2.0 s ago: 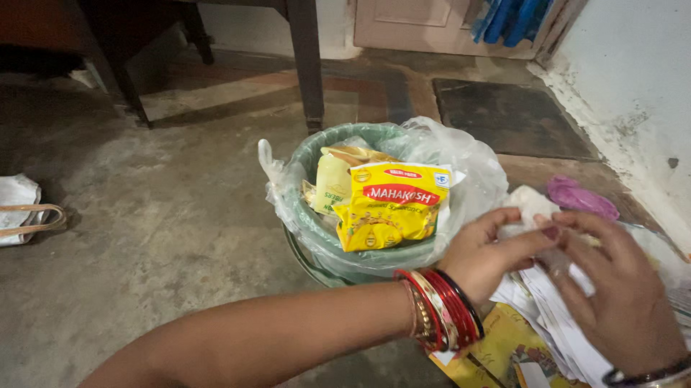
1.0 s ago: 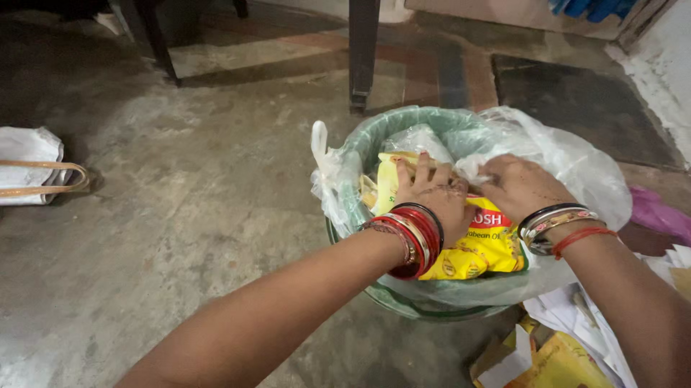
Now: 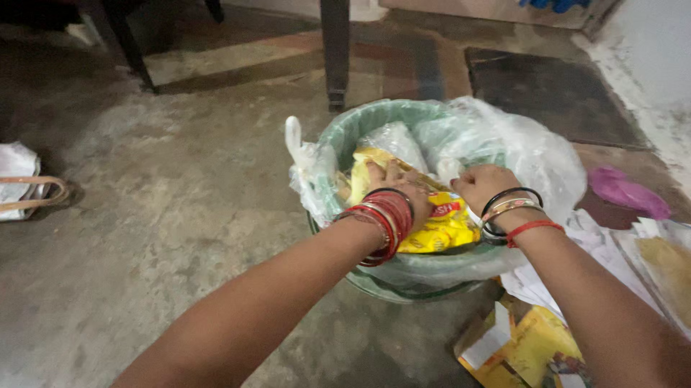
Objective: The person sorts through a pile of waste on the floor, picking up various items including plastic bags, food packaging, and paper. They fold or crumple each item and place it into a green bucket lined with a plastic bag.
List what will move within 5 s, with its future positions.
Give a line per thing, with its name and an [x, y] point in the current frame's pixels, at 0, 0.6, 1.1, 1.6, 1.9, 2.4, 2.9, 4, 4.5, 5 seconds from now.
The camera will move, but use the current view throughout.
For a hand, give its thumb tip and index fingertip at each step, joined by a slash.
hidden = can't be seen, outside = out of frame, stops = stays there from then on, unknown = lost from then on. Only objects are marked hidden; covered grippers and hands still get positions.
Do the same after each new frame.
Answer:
translucent yellow plastic bag: [667, 272] [667, 272] [667, 272] [667, 272] [667, 272] [667, 272] [667, 272] outside outside outside
left hand: [426, 209]/[422, 192] [550, 231]/[568, 162] [628, 361]/[643, 294] [575, 387]/[599, 340] [540, 378]/[589, 346] [538, 383]/[584, 349] [541, 382]/[587, 345] outside/[650, 320] [661, 353]/[657, 323] outside/[685, 299]
right hand: [452, 183]/[461, 183] [565, 211]/[560, 191] [673, 304]/[661, 282] [649, 345]/[648, 333] [646, 332]/[658, 312] [650, 323]/[674, 321] [653, 327]/[674, 311] outside outside outside

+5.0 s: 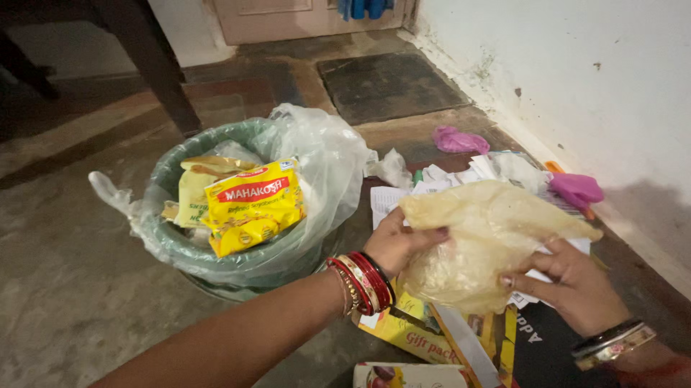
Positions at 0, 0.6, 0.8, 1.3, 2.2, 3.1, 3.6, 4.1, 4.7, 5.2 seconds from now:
translucent yellow plastic bag: [480, 242] [445, 276] [443, 279] [468, 270] [409, 211] [303, 184] [272, 177] [269, 160] stops
left hand: [441, 232]/[440, 212] [435, 230]/[425, 190] [437, 237]/[440, 193] [444, 283]/[420, 259] [396, 208]/[407, 221] [258, 186]/[258, 160] [260, 202]/[258, 185] [270, 209]/[264, 184] [386, 204]/[376, 139] [431, 261]/[415, 221]
right hand: [508, 280]/[507, 265] [485, 300]/[487, 234] [487, 296]/[491, 278] [511, 256]/[515, 243] [439, 230]/[423, 207] [276, 168]/[267, 158] [288, 190]/[288, 190] [282, 191]/[292, 189] [388, 164]/[378, 161] [439, 232]/[436, 214]

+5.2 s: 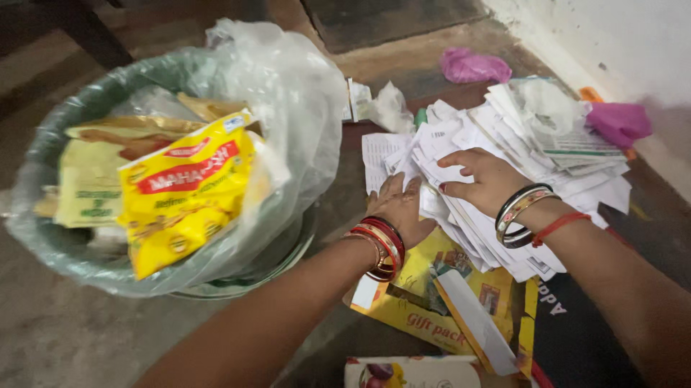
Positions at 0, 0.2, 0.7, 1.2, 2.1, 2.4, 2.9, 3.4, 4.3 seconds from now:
Haldiram's Mixture snack packet: [356, 101] [356, 101] [356, 101] [356, 101] [364, 93] [423, 97] [523, 202] [484, 217] [312, 214]
small clear-white plastic bag: [390, 109] [390, 109] [390, 109] [390, 109] [428, 110] hidden hidden hidden hidden
left hand: [434, 227]/[414, 176] [425, 235]/[405, 187] [413, 252]/[387, 198] [406, 259]/[387, 203] [404, 255]/[382, 198] [405, 253]/[385, 194] [443, 241]/[422, 183] [442, 226]/[447, 211] [291, 198]/[298, 179]
right hand: [445, 191]/[441, 166] [439, 186]/[438, 162] [392, 157]/[392, 127] [351, 147]/[345, 113] [397, 117]/[392, 116] [461, 132]/[464, 124] [556, 186]/[550, 181] [537, 209]/[556, 141] [425, 209]/[416, 187]

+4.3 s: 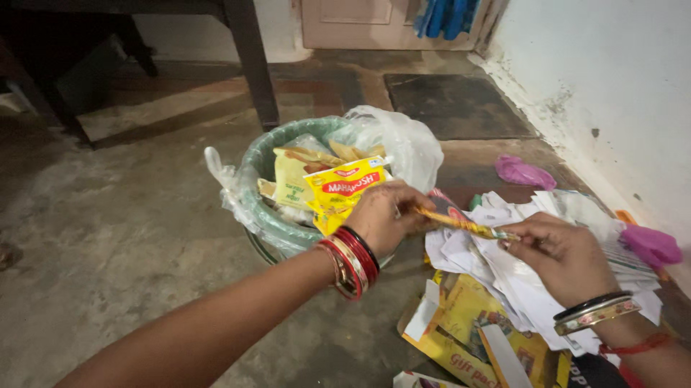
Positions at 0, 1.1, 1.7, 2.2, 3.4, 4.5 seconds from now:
Haldiram's Mixture snack packet: [453, 219] [327, 157] [346, 179] hidden hidden hidden
left hand: [420, 218]/[426, 208] [314, 162]/[320, 160] [313, 186]/[318, 178] [314, 168]/[323, 157] [508, 314]/[510, 265] [523, 301]/[532, 235]
right hand: [506, 248]/[500, 233] [349, 170]/[338, 155] [346, 196]/[338, 192] [352, 168]/[357, 171] [548, 280]/[549, 267] [568, 261]/[569, 252]

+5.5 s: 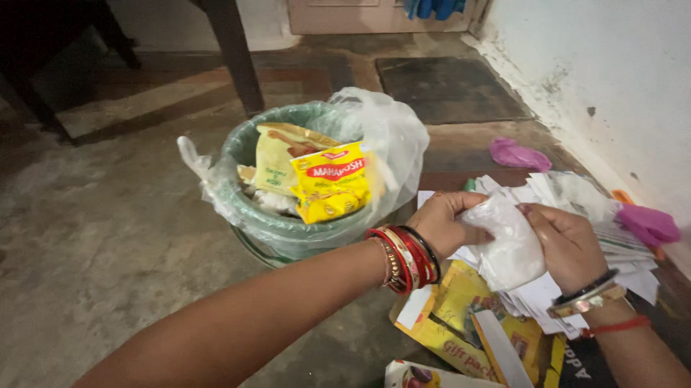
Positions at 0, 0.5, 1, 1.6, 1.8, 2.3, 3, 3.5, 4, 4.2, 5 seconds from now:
small clear-white plastic bag: [505, 242] [445, 190] [329, 116] [347, 147] stops
left hand: [490, 242]/[503, 221] [425, 190]/[420, 166] [302, 144]/[287, 98] [321, 199]/[301, 166] [322, 199]/[301, 167] [327, 196]/[308, 160] [472, 240]/[478, 192] [501, 295]/[498, 245] [517, 290]/[505, 252] [518, 282]/[503, 240] [510, 286]/[495, 239]
right hand: [530, 213]/[511, 216] [447, 208]/[456, 186] [347, 133]/[357, 112] [355, 164]/[362, 171] [355, 176]/[359, 179] [343, 158]/[349, 146] [524, 198]/[520, 186] [562, 273]/[562, 256] [532, 298]/[541, 277] [532, 305]/[532, 283] [570, 240]/[567, 233]

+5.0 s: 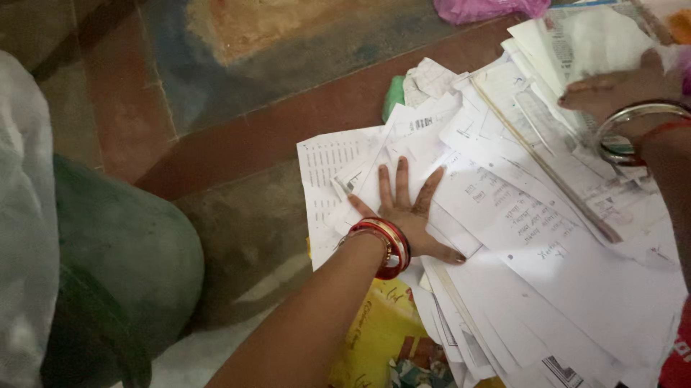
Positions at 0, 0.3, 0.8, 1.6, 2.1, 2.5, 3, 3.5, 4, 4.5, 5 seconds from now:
white plastic carry bag: [607, 45] [579, 62] outside hidden hidden hidden hidden hidden hidden hidden hidden
right hand: [574, 115]/[569, 102] [587, 104]/[608, 87] outside unknown

